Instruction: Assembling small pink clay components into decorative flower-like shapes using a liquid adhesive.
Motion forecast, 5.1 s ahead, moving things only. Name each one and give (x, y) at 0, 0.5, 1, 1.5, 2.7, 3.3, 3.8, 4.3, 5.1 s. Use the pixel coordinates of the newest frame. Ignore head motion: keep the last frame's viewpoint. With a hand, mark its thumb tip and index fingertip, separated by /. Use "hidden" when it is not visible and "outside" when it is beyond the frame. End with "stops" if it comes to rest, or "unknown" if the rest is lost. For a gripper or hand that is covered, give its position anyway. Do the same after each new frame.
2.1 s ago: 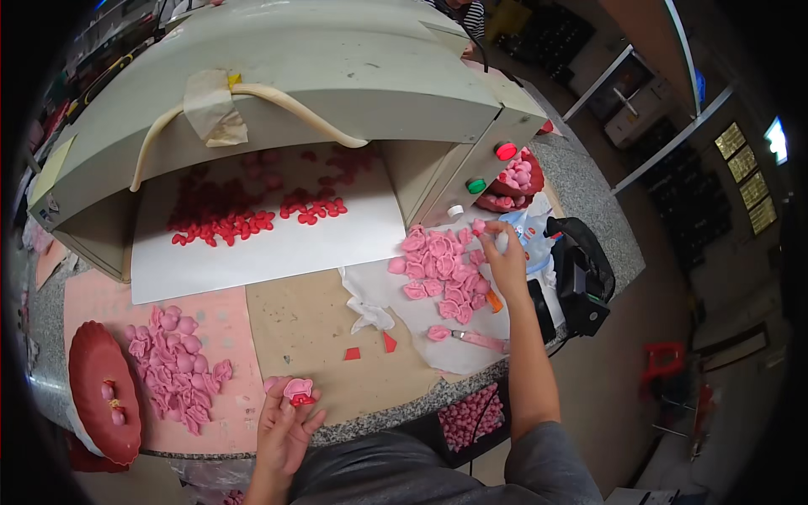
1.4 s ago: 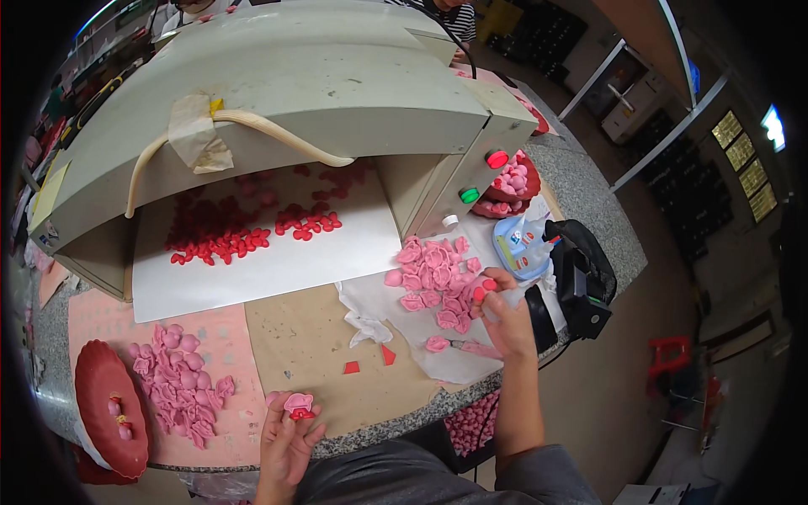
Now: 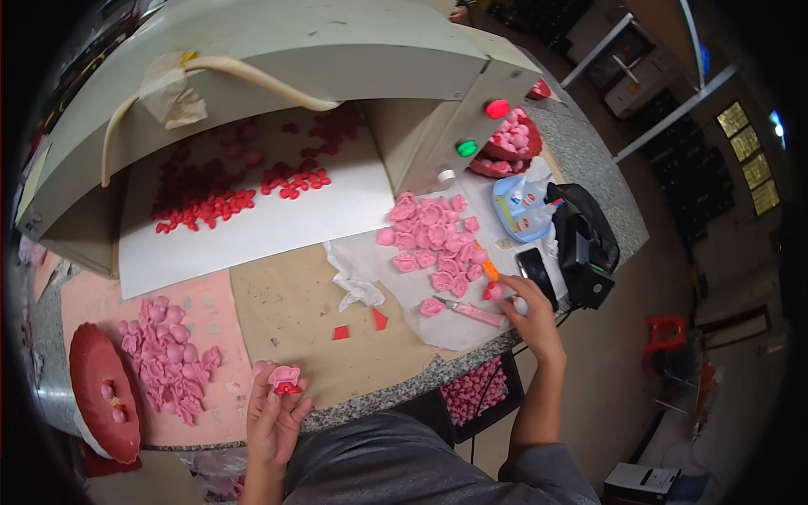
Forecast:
translucent glue bottle: (519, 304) (473, 300) (406, 364) (388, 371) (367, 387) (366, 391) (362, 387) (359, 371) (354, 376)
pink half shell with red feet: (285, 379) (274, 389) (280, 383) (301, 386) (322, 394) (324, 398) (314, 395) (311, 378) (319, 375)
pink half shell: (431, 307) (431, 307) (371, 366) (365, 356) (327, 389) (326, 396) (316, 394) (307, 381) (312, 376)
left hand: (268, 393)/(265, 363) (255, 401)/(267, 372) (256, 394)/(270, 365) (274, 396)/(291, 368) (323, 408)/(312, 379) (326, 410)/(319, 392) unknown
right hand: (505, 301)/(506, 280) (449, 291)/(451, 282) (384, 364)/(377, 347) (384, 373)/(366, 347) (340, 404)/(330, 373) (334, 410)/(323, 382) (331, 404)/(329, 387) (329, 393)/(322, 363) (327, 391)/(320, 364)

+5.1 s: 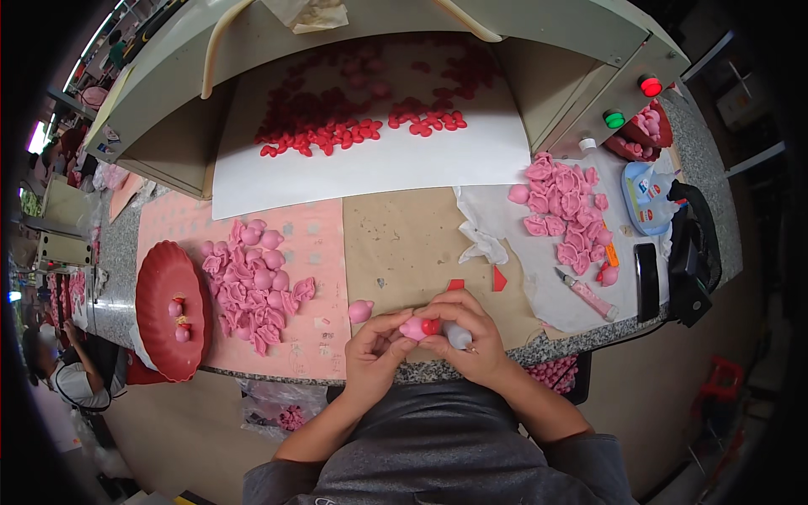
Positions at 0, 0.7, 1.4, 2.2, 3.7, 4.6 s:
translucent glue bottle: (457, 336) (457, 339) (463, 330) (463, 336) (463, 315) (464, 317)
right hand: (424, 346)/(424, 316) (423, 342)/(425, 312) (428, 334)/(428, 316) (427, 339)/(428, 327) (430, 322)/(432, 315) (433, 323)/(434, 316)

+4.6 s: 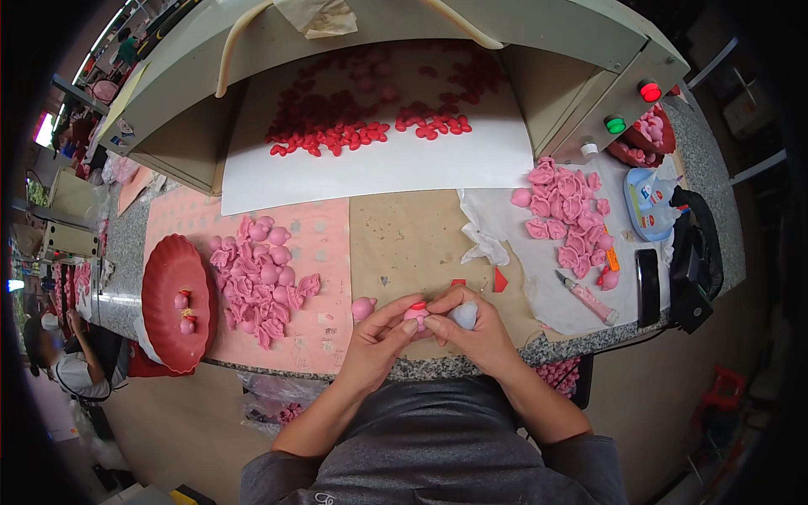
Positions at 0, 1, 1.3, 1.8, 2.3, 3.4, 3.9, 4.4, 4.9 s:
translucent glue bottle: (463, 316) (456, 335) (458, 337) (437, 210) (387, 152) (476, 324) (468, 327) (471, 338) (474, 333)
pink half shell with red feet: (417, 316) (189, 307) (200, 308) stops
pink half shell: (418, 321) (192, 308) (201, 310) stops
pink half shell: (362, 308) (362, 308) (369, 310) (379, 313) (353, 311) (413, 320) (423, 323) (434, 335) (440, 330)
left hand: (410, 324)/(417, 297) (196, 312)/(177, 298) (361, 322)/(360, 294) (353, 312)/(373, 289) (333, 303)/(353, 289) (406, 319)/(410, 307) (416, 324)/(418, 307) (426, 334)/(432, 324) (426, 336)/(440, 321)
right hand: (432, 321)/(434, 314) (438, 332)/(432, 318) (437, 338)/(434, 318) (408, 208)/(409, 199) (389, 163)/(388, 146) (442, 323)/(433, 310) (439, 323)/(434, 311) (439, 339)/(433, 328) (441, 343)/(435, 334)

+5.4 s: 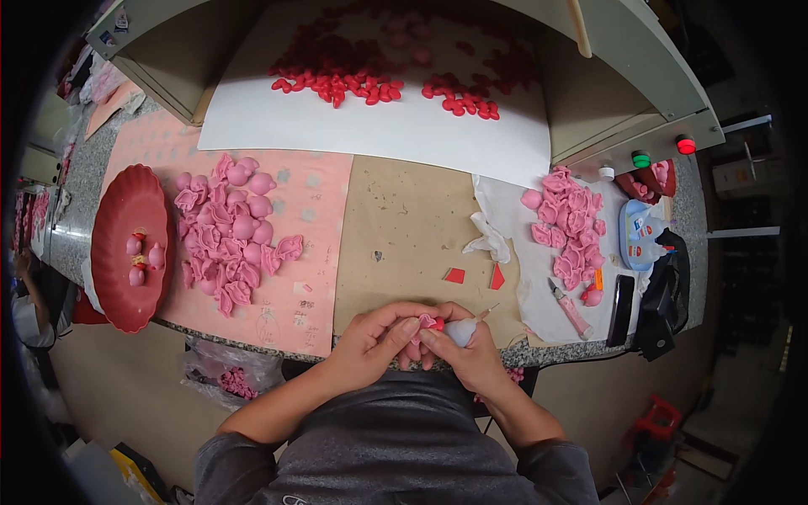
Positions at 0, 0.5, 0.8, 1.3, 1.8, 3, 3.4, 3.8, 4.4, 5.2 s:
translucent glue bottle: (462, 331) (452, 338) (478, 327) (485, 322) (469, 326) (464, 330) (464, 328) (465, 332) (470, 336) (478, 336)
pink half shell: (425, 322) (404, 300) (390, 312) (391, 316) (394, 314) (396, 317) (396, 315) (396, 314) (397, 307) (393, 299)
red feet piece: (436, 324) (409, 318) (379, 325) (376, 315) (380, 314) (381, 315) (382, 315) (381, 315) (385, 317) (390, 314)
left hand: (411, 324)/(431, 315) (400, 324)/(409, 282) (357, 308)/(388, 282) (360, 305)/(399, 293) (364, 300)/(402, 292) (366, 301)/(404, 295) (367, 301)/(404, 294) (366, 301)/(404, 293) (368, 308)/(394, 284) (374, 315)/(384, 273)
right hand: (424, 333)/(420, 322) (442, 322)/(423, 319) (447, 340)/(461, 319) (480, 333)/(487, 309) (446, 340)/(472, 309) (436, 344)/(467, 312) (436, 341)/(468, 310) (436, 346)/(469, 314) (439, 352)/(476, 318) (441, 351)/(481, 317)

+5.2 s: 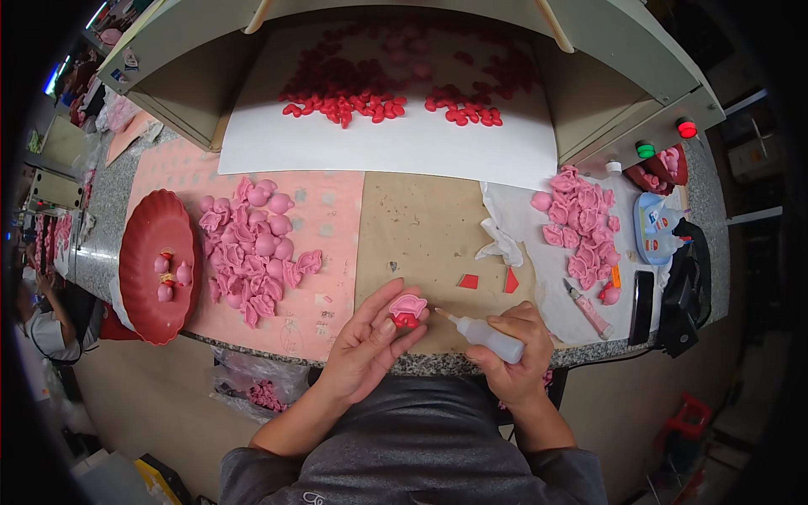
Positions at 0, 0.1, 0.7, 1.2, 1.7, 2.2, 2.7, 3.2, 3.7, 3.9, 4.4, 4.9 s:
translucent glue bottle: (490, 338) (488, 337) (484, 340) (478, 346) (474, 340) (510, 325) (561, 256) (481, 330) (462, 339) (487, 340) (464, 358) (467, 346)
pink half shell: (408, 307) (408, 306) (406, 305) (407, 304) (407, 303) (408, 303) (390, 306) (379, 301) (398, 317) (409, 323) (415, 330) (421, 338)
red feet piece: (405, 321) (405, 321) (405, 320) (404, 319) (403, 317) (403, 316) (383, 320) (368, 314) (384, 323) (397, 328) (407, 333) (406, 338)
pink half shell: (553, 235) (553, 235) (553, 235) (553, 235) (553, 235) (553, 235) (555, 233) (445, 317) (444, 315) (441, 325) (421, 328) (426, 337)
right hand: (455, 355)/(492, 319) (454, 355)/(491, 319) (452, 358)/(489, 322) (447, 364)/(482, 329) (449, 355)/(476, 324) (489, 333)/(512, 311) (553, 246)/(560, 229) (456, 331)/(454, 305) (456, 334)/(452, 305) (449, 339)/(449, 309) (431, 348)/(425, 320) (429, 356)/(433, 321)

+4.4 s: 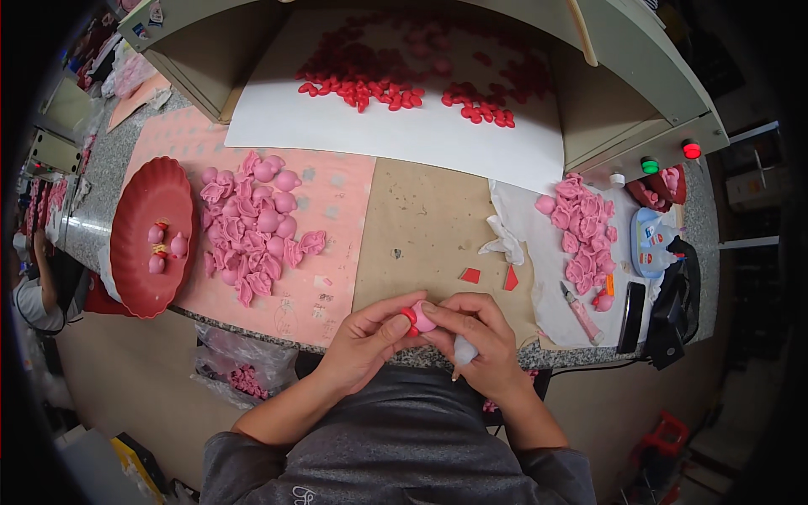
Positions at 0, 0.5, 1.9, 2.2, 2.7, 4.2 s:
translucent glue bottle: (465, 350) (468, 338) (464, 320) stops
pink half shell: (417, 318) (423, 327) (418, 304) (415, 307) (423, 303) (424, 303)
red feet piece: (409, 321) (408, 326) hidden hidden (439, 304) (424, 304)
pink half shell: (425, 316) (431, 325) (432, 302) (428, 304) (430, 302) (437, 299)
left hand: (402, 320)/(421, 296) (416, 342)/(421, 313) (413, 323)/(413, 286) (411, 325)/(412, 293) (414, 317)/(418, 286) (410, 315)/(416, 286)
right hand: (431, 338)/(429, 309) (428, 346)/(436, 310) (425, 321)/(431, 293) (422, 323)/(426, 297) (428, 319)/(438, 287) (426, 319)/(438, 290)

